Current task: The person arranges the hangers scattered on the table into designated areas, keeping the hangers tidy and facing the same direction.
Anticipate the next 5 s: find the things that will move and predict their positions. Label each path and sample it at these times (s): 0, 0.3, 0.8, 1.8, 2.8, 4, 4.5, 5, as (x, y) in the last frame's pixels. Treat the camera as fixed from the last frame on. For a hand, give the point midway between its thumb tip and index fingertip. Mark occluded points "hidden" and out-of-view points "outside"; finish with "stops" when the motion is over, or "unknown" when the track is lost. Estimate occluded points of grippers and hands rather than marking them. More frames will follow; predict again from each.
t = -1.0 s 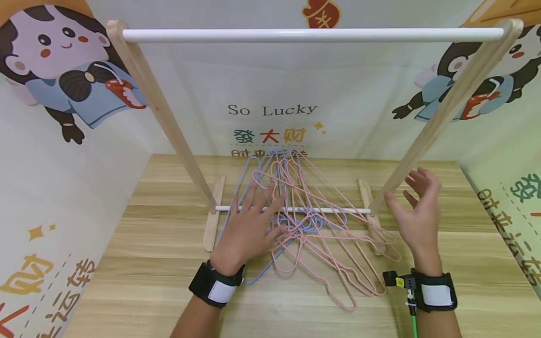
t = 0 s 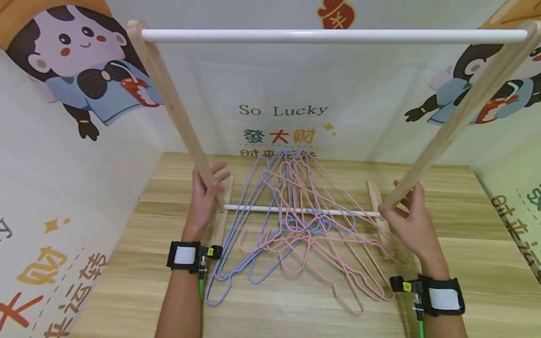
left hand: (212, 166) (219, 170) (229, 183) stops
right hand: (378, 189) (380, 203) (360, 212) (357, 238) (360, 234) (362, 241) (360, 235) (361, 236)

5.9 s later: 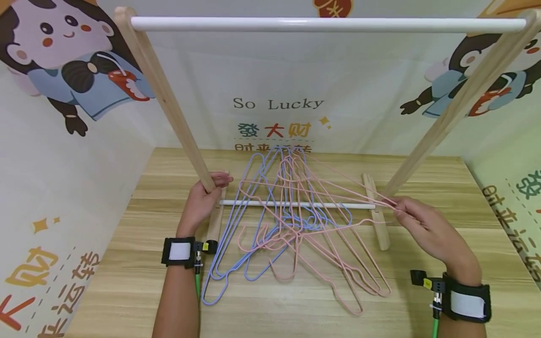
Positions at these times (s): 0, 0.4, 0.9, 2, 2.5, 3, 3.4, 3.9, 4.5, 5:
pink wire hanger: (336, 190) (360, 174) (377, 158) (433, 127) stops
right hand: (382, 213) (395, 206) (432, 200) (481, 190) (491, 193) unknown

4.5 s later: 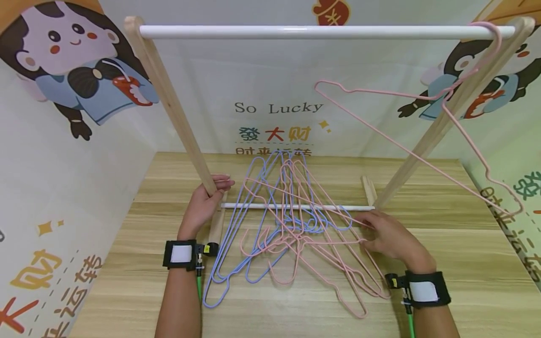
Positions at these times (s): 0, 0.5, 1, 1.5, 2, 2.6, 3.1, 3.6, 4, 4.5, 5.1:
pink wire hanger: (309, 223) (310, 220) (313, 210) (320, 190) (367, 160) (416, 120) (412, 134) stops
right hand: (342, 227) (350, 222) (356, 217) (375, 214) (414, 200) (452, 187) (446, 185) (455, 183) (464, 186) (442, 196) (332, 219)

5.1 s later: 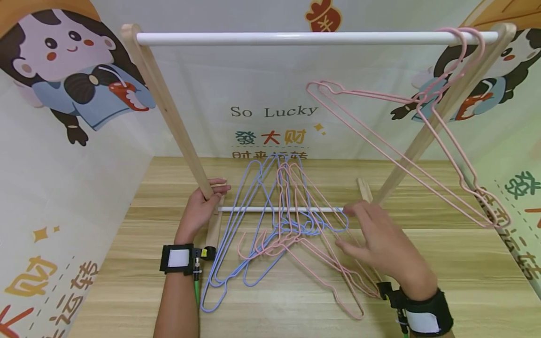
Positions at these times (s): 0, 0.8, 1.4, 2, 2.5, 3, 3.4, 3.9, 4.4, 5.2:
pink wire hanger: (308, 244) (307, 244) (310, 241) (317, 225) (325, 207) (331, 172) (349, 157) (381, 128) (381, 137) (392, 137)
right hand: (328, 221) (311, 261) (319, 259) (333, 232) (350, 212) (364, 203) (383, 198) (414, 188) (413, 185) (437, 184)

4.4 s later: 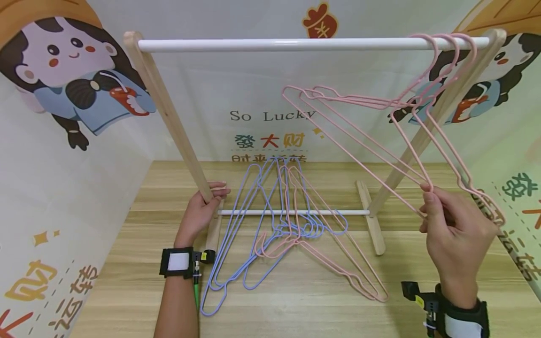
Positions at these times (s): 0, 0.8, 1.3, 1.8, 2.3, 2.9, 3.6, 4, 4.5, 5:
pink wire hanger: (379, 140) (390, 140) stops
pink wire hanger: (322, 237) (322, 237) (322, 237) (322, 237) (322, 237) (323, 237) (322, 236) (323, 234) (327, 229) (330, 222)
right hand: (410, 187) (434, 186) (441, 196) (358, 213) (330, 231) (334, 251) (334, 257) (338, 254) (343, 242) (347, 228)

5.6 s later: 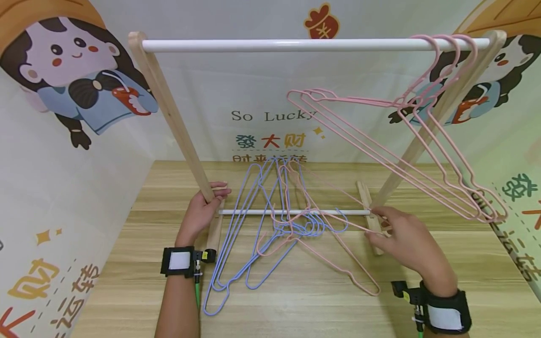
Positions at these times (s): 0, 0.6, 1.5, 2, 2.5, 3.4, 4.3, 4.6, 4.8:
pink wire hanger: (330, 205) (326, 189) (350, 152) (370, 136) (371, 140) (379, 142) stops
right hand: (354, 217) (356, 218) (388, 199) (402, 192) (398, 190) (411, 185) (433, 188) (402, 195) (368, 202)

